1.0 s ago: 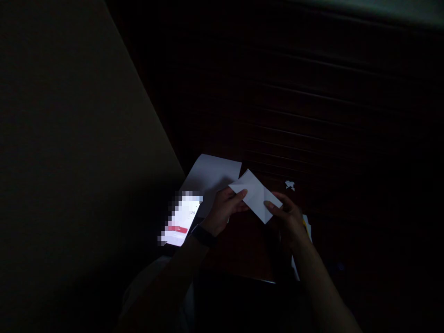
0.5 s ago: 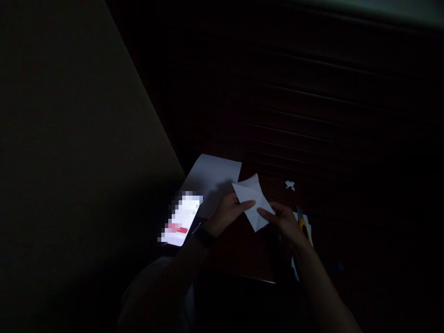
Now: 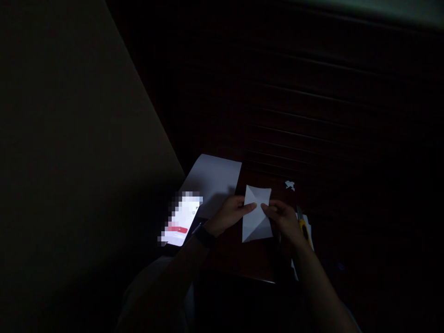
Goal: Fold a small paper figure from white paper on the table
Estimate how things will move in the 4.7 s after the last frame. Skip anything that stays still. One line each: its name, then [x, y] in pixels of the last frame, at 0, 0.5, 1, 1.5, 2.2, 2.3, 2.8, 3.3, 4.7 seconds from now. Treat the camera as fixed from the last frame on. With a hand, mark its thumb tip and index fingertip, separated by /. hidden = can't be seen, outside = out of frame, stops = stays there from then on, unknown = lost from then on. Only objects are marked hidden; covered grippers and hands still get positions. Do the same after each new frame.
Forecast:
left hand: [256, 204]/[258, 206] [255, 201]/[257, 199] [252, 197]/[252, 196] [257, 204]/[259, 199] [259, 209]/[260, 201] [259, 210]/[261, 203] [258, 206]/[260, 206] [254, 202]/[256, 202] [256, 205]/[257, 200]
right hand: [266, 207]/[263, 203] [269, 203]/[266, 207] [271, 203]/[268, 201] [270, 204]/[269, 200] [269, 207]/[271, 201] [269, 207]/[274, 192] [271, 204]/[273, 196] [265, 205]/[265, 208] [267, 207]/[260, 205]

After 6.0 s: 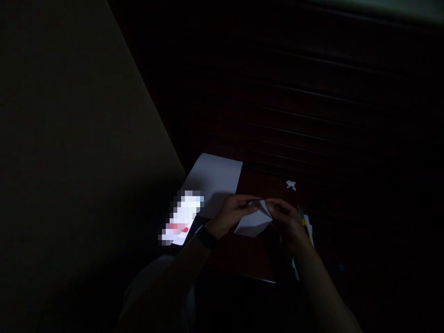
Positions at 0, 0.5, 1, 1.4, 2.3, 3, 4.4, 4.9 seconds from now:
small folded white paper: [255, 218] [253, 215] [251, 218] [254, 219] [257, 215] [258, 208] [258, 212] [260, 212]
left hand: [259, 208]/[263, 199] [258, 206]/[258, 208] [259, 207]/[257, 205] [260, 208]/[259, 201] [258, 203]/[258, 196] [255, 201]/[256, 195] [258, 206]/[259, 201] [262, 212]/[267, 198]
right hand: [271, 206]/[268, 202] [271, 208]/[267, 202] [267, 211]/[266, 201] [265, 209]/[264, 203] [271, 204]/[275, 200] [268, 205]/[274, 195] [268, 207]/[272, 201] [271, 208]/[268, 207]

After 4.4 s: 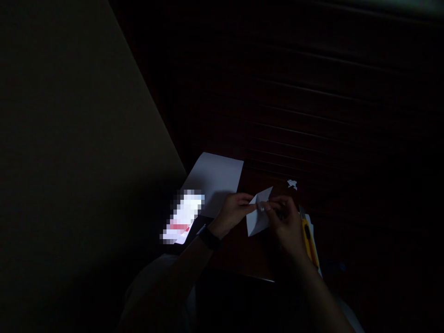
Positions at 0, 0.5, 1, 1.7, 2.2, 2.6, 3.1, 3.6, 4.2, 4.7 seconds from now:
small folded white paper: [258, 212] [261, 212] [256, 212] [255, 219] [255, 223] [255, 224] [254, 224] [254, 223] [253, 218] [254, 218]
left hand: [258, 206]/[259, 200] [263, 212]/[267, 197] [255, 200]/[259, 192] [259, 210]/[266, 203] [259, 217]/[266, 206] [258, 217]/[266, 206] [260, 214]/[267, 206] [260, 213]/[266, 202] [259, 208]/[263, 200] [259, 208]/[262, 200]
right hand: [269, 206]/[273, 201] [271, 207]/[269, 207] [285, 200]/[283, 200] [271, 211]/[269, 202] [273, 213]/[271, 206] [273, 214]/[271, 206] [272, 215]/[271, 203] [268, 214]/[269, 201] [266, 213]/[267, 208] [271, 208]/[264, 207]

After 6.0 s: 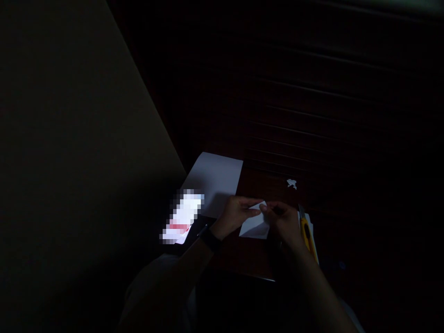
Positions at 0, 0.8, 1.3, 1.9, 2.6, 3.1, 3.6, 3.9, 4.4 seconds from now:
small folded white paper: [256, 223] [257, 229] [260, 234] [258, 228] [252, 236] [257, 238] [260, 265] [261, 260] [254, 206]
left hand: [261, 212]/[262, 200] [265, 218]/[263, 205] [266, 223]/[266, 209] [260, 214]/[261, 211] [259, 227]/[255, 222] [260, 226]/[247, 227] [263, 240]/[243, 249] [261, 236]/[243, 245] [252, 202]/[249, 206]
right hand: [264, 206]/[264, 205] [263, 208]/[263, 208] [264, 210]/[263, 212] [264, 212]/[264, 216] [262, 220]/[262, 213] [265, 223]/[260, 225] [266, 241]/[263, 243] [267, 234]/[266, 238] [274, 215]/[269, 199]

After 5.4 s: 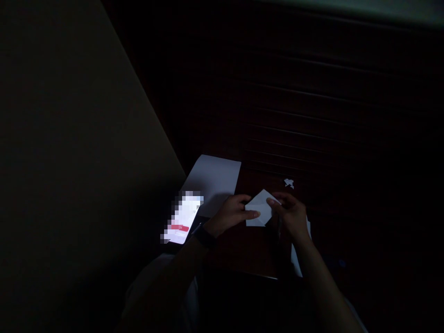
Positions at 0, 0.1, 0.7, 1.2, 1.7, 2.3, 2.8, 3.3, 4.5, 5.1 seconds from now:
small folded white paper: [259, 208] [259, 211] [259, 199] [259, 202] [258, 203] [260, 204] [259, 206] [261, 209] [259, 204] [256, 214]
left hand: [260, 214]/[259, 205] [260, 210]/[260, 202] [252, 194]/[257, 198] [254, 200]/[254, 198] [254, 201]/[254, 198] [258, 206]/[259, 198] [256, 201]/[259, 198] [258, 203]/[261, 203] [254, 201]/[257, 197] [253, 207]/[257, 199]
right hand: [271, 199]/[273, 195] [270, 200]/[272, 194] [266, 202]/[267, 197] [271, 201]/[273, 197] [265, 203]/[262, 203] [268, 202]/[259, 198] [264, 205]/[262, 200] [266, 205]/[273, 196] [274, 202]/[267, 191] [267, 208]/[264, 201]

